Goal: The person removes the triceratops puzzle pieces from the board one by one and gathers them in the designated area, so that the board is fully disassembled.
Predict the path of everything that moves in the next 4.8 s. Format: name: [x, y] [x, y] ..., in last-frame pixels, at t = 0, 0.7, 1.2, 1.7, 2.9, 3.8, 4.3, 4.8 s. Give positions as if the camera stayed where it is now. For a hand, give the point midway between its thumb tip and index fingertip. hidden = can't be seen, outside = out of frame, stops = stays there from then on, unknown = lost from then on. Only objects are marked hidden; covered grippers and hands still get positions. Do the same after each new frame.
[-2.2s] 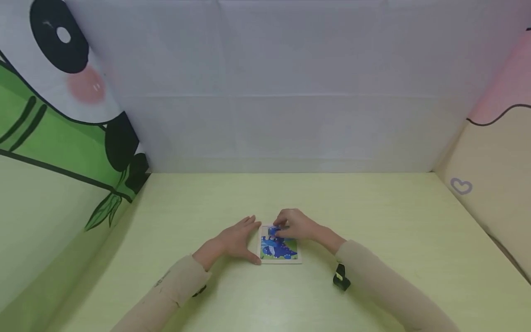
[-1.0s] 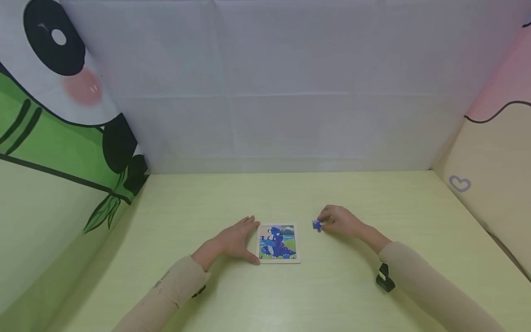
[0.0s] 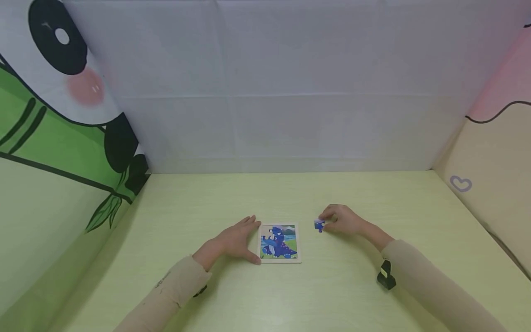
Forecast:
dark blue edge puzzle piece: [279, 230] [279, 230] [279, 230] [279, 230] [280, 229] [278, 229] [286, 225] [317, 221]
right hand: [313, 223] [288, 221] [272, 228] [272, 230] [271, 229] [273, 229] [282, 226] [314, 221]

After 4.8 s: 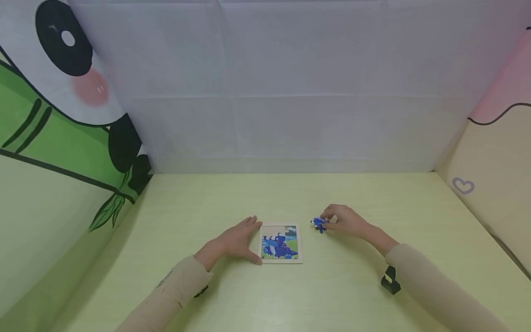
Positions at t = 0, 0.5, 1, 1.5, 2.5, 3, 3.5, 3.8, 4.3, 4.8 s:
dark blue edge puzzle piece: [319, 222] [337, 223] stops
right hand: [315, 222] [333, 223] [333, 225] [334, 226] [307, 222] [286, 229] stops

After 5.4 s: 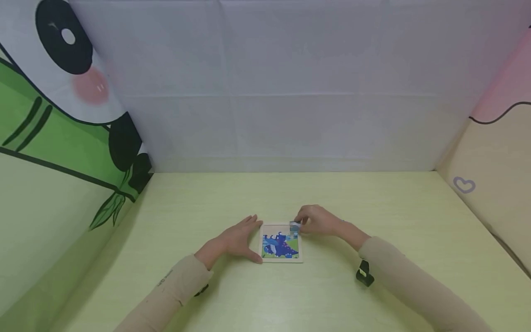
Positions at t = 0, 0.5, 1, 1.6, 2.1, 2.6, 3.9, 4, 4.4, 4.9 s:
teal landscape corner puzzle piece: [295, 227] [314, 223] [345, 223] [358, 224] stops
right hand: [289, 227] [308, 223] [339, 222] [352, 223] [353, 224] [351, 221] [264, 236] [263, 238] stops

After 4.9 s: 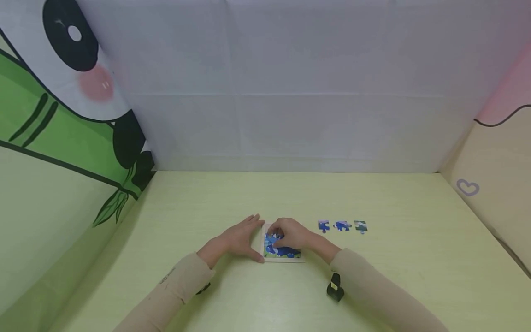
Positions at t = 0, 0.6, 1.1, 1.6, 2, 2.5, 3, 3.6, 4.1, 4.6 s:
light blue edge puzzle piece: [271, 240] [271, 239] [277, 238] [298, 236] [318, 237] [326, 238] stops
right hand: [263, 240] [264, 239] [270, 237] [292, 235] [309, 238] [318, 240] [318, 239] [318, 239] [307, 234] [281, 237]

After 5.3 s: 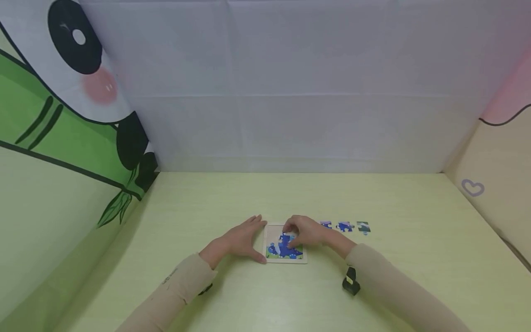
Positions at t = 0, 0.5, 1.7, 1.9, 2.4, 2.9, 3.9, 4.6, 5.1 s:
dark blue cross-shaped puzzle piece: [285, 241] [284, 240] [298, 236] [309, 235] [333, 236] [346, 240] [349, 240] [350, 245] hidden
right hand: [278, 239] [277, 239] [291, 234] [302, 233] [327, 236] [339, 238] [342, 238] [321, 232] [291, 239]

